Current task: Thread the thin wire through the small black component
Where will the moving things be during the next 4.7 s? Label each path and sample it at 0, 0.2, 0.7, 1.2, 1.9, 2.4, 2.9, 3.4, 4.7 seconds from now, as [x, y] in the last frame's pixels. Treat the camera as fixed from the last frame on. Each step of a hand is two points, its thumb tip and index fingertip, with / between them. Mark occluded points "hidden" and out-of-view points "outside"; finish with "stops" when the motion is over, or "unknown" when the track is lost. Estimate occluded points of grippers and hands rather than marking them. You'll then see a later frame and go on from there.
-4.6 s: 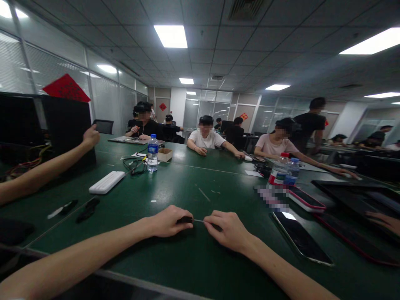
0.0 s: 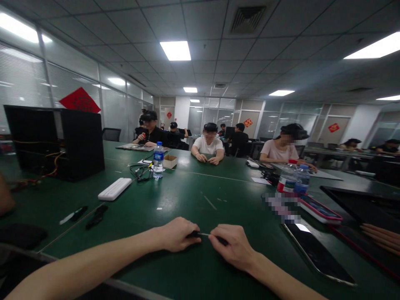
small black component: [194, 234] [195, 228] [193, 227] [192, 230] [194, 229] [197, 224] [195, 226] stops
thin metal tool with black handle: [209, 235] [209, 232] [208, 229] [207, 231] [210, 231] [210, 229] stops
left hand: [199, 239]/[198, 236] [199, 234]/[199, 230] [198, 234]/[199, 229] [198, 237]/[199, 233] [201, 237]/[201, 232] [196, 223]/[204, 225] [200, 232]/[198, 222] [199, 238]/[200, 230] [196, 234]/[190, 228]
right hand: [210, 236]/[211, 241] [210, 234]/[211, 238] [213, 230]/[214, 233] stops

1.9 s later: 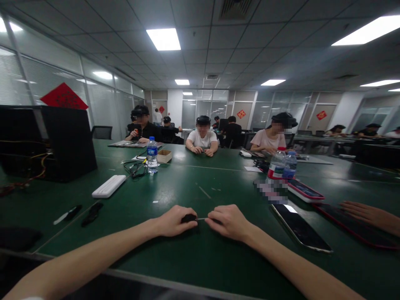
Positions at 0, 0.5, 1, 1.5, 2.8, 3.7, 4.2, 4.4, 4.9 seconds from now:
left hand: [196, 225]/[197, 221] [192, 213]/[199, 214] [195, 221]/[193, 212] [195, 226]/[196, 219] [192, 223]/[186, 219] [192, 223]/[195, 216] stops

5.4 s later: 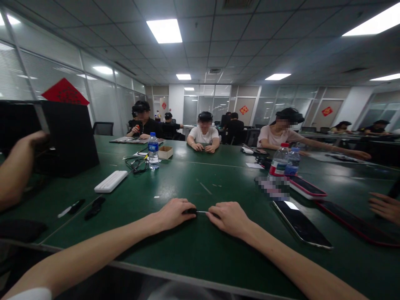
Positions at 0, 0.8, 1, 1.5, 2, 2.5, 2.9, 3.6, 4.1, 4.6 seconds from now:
left hand: [195, 216]/[197, 211] [195, 213]/[197, 207] [195, 215]/[198, 209] [198, 222]/[202, 216] [197, 212]/[200, 206] [196, 212]/[198, 207] [196, 213]/[198, 209] [196, 212]/[199, 205] [187, 213]/[191, 202] [185, 214]/[189, 202]
right hand: [209, 213]/[211, 215] [208, 213]/[209, 215] [208, 213]/[208, 216] [205, 215]/[203, 220] [210, 209]/[210, 211] [209, 210]/[211, 212] [209, 212]/[210, 215] [208, 209]/[207, 212] [208, 209]/[205, 212] [207, 210]/[203, 211]

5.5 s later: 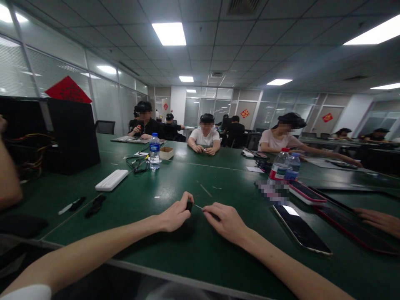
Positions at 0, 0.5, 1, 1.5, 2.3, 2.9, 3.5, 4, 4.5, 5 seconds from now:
right hand: [206, 213]/[202, 211] [207, 211]/[204, 210] [207, 211]/[204, 209] [205, 214]/[201, 211] [205, 217]/[202, 216] [206, 219]/[202, 214] [206, 218]/[202, 214] [203, 218]/[199, 208] [201, 216]/[198, 205] [204, 216]/[197, 202]

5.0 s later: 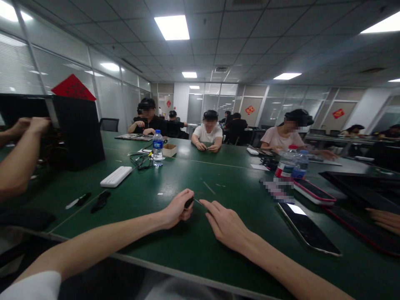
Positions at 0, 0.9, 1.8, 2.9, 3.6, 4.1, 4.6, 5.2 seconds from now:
small black component: [189, 202] [189, 206] [189, 211] [188, 214] [190, 212] [188, 219] [191, 212] [198, 207]
thin metal tool with black handle: [200, 203] [201, 206] [201, 210] [201, 214] [201, 213] [201, 218] [200, 223] [202, 221]
left hand: [195, 191]/[191, 198] [196, 195]/[190, 201] [196, 198]/[191, 204] [199, 204]/[192, 208] [198, 202]/[194, 208] [199, 208]/[194, 212] [200, 200]/[197, 203] [199, 206]/[199, 200]
right hand: [208, 214]/[201, 200] [207, 216]/[199, 206] [207, 218]/[200, 211] [209, 221]/[200, 214] [207, 221]/[200, 215] [209, 223]/[200, 218] [207, 228]/[199, 225] [208, 225]/[202, 225]

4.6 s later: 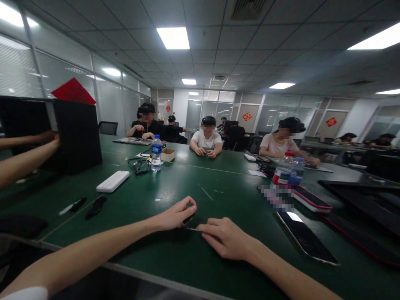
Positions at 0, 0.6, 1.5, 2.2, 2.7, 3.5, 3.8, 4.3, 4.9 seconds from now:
small black component: [188, 218] [195, 214] [190, 210] [189, 209] [191, 208] [191, 207] [188, 202] [186, 205] [187, 210]
thin metal tool with black handle: [198, 230] [199, 228] [202, 221] [207, 214] [207, 213] [207, 215] [204, 209] [203, 211] [206, 216]
left hand: [198, 206]/[195, 210] [197, 212]/[197, 206] [197, 211]/[194, 207] [196, 210]/[199, 207] [195, 216]/[200, 205] [192, 212]/[198, 205] [190, 207]/[194, 200] [191, 209]/[194, 203] [192, 216]/[196, 211]
right hand: [205, 235]/[197, 232] [205, 233]/[199, 232] [207, 226]/[201, 224] [209, 218]/[206, 218] [210, 216]/[207, 217] [210, 223]/[204, 213] [212, 219]/[205, 211] [210, 217]/[203, 211] [210, 222]/[204, 218]

